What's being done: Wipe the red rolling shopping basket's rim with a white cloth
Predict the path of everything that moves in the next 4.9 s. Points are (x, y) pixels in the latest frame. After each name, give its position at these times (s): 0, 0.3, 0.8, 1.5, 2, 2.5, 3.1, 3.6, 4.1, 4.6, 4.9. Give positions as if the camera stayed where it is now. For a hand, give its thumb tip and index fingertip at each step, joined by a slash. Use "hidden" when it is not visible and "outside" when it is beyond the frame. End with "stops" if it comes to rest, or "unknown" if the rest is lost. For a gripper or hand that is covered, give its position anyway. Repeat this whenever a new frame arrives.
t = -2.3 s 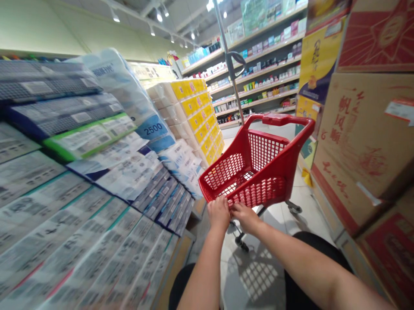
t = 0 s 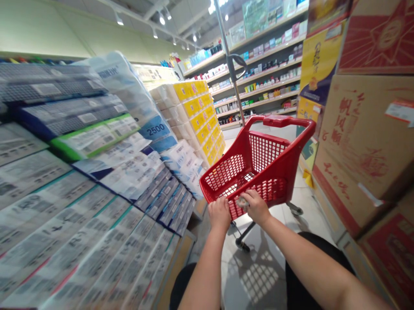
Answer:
red rolling shopping basket: (254, 170) (254, 170) (253, 170) (252, 170) (252, 170) (251, 169) (250, 170) (249, 169) (248, 167) stops
white cloth: (242, 202) (243, 202) (244, 199) (248, 197) (249, 195) (253, 192) (258, 187) (264, 184) (254, 181) (255, 179) (247, 182)
right hand: (244, 203)/(239, 198) (247, 202)/(240, 196) (247, 200)/(242, 193) (249, 196)/(246, 190) (251, 195)/(247, 189) (255, 192)/(252, 186) (262, 188)/(259, 179) (265, 181)/(266, 176) (257, 186)/(253, 177) (255, 183)/(255, 172) (250, 186)/(245, 179)

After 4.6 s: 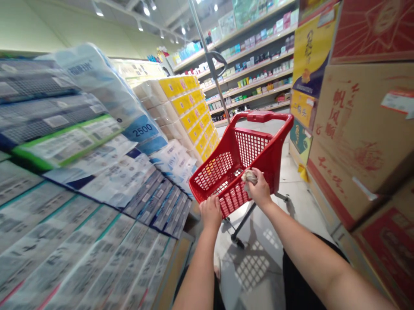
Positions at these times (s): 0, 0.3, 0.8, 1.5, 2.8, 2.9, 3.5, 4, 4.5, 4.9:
white cloth: (249, 178) (241, 182) (228, 201) (225, 207) (229, 207) (231, 206) (236, 201) stops
right hand: (250, 182)/(249, 171) (244, 186)/(239, 179) (234, 202)/(226, 198) (230, 209)/(222, 205) (234, 208)/(227, 206) (235, 207)/(227, 204) (238, 202)/(231, 197) (239, 200)/(233, 197) stops

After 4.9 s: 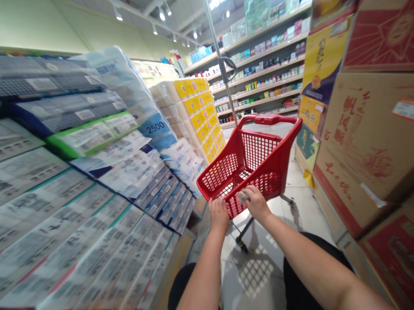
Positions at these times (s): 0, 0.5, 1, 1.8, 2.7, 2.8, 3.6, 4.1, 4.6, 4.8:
white cloth: (243, 197) (243, 198) (243, 199) (243, 197) (240, 203) (240, 201) (234, 206) (232, 207) (231, 211) (231, 212)
right hand: (247, 199)/(240, 194) (247, 200)/(240, 195) (247, 200)/(241, 196) (248, 198)/(241, 193) (244, 203)/(236, 199) (243, 202)/(236, 198) (240, 206)/(232, 203) (237, 209)/(230, 207) (236, 213)/(228, 211) (235, 214)/(228, 213)

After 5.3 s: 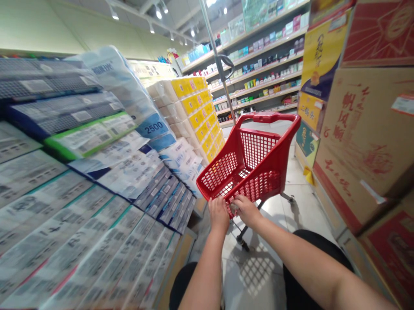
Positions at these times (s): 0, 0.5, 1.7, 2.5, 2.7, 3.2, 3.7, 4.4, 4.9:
red rolling shopping basket: (247, 164) (246, 165) (240, 173) (232, 176) (233, 175) (240, 173) (230, 178) (236, 174) (234, 174)
white cloth: (234, 207) (238, 202) (237, 194) (233, 196) (237, 193) (244, 192) (242, 192) (240, 193) (245, 186)
left hand: (223, 201)/(225, 198) (223, 201)/(226, 198) (230, 194)/(228, 189) (220, 202)/(221, 198) (219, 202)/(220, 198) (222, 204)/(223, 201) (223, 205)/(224, 203) (220, 204)/(222, 201) (219, 203)/(221, 199)
right hand: (237, 207)/(230, 205) (240, 202)/(234, 199) (242, 195)/(235, 189) (237, 196)/(230, 188) (241, 194)/(234, 187) (245, 191)/(243, 183) (242, 192)/(238, 182) (241, 190)/(239, 186) (246, 187)/(243, 180)

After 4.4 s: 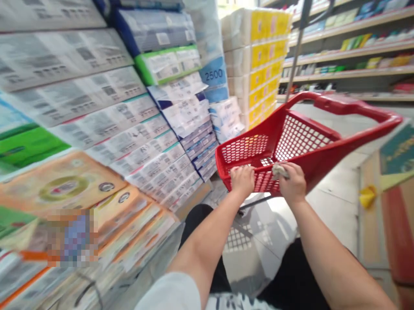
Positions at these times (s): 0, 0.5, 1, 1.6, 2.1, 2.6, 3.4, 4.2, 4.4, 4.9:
white cloth: (279, 171) (289, 168) (280, 169) (287, 171) (287, 174) (293, 173) (288, 170) (298, 168) (286, 166) (277, 168)
right hand: (283, 170)/(282, 165) (290, 169)/(290, 161) (284, 170)/(283, 162) (289, 169)/(290, 162) (295, 168)/(297, 165) (298, 166)/(300, 163) (285, 170)/(285, 165) (309, 167)/(315, 161) (293, 167)/(294, 158) (275, 173)/(283, 159)

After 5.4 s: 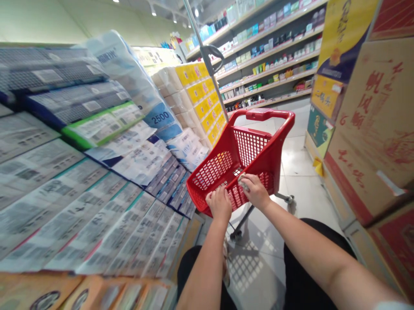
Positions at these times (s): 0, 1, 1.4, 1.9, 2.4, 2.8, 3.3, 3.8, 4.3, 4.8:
red rolling shopping basket: (239, 163) (234, 172) (237, 168) (235, 164) (236, 163) (236, 163) (240, 162) (238, 163) (238, 163) hidden
white cloth: (243, 183) (245, 186) (239, 188) (234, 186) (231, 196) (226, 203) (229, 198) (230, 197) (232, 196) (235, 194)
right hand: (243, 186)/(238, 181) (244, 191)/(243, 184) (240, 191)/(237, 186) (238, 191)/(232, 188) (232, 201)/(227, 199) (228, 207)/(222, 206) (231, 204)/(227, 203) (234, 199)/(228, 198) (237, 196)/(230, 193) (242, 192)/(235, 189)

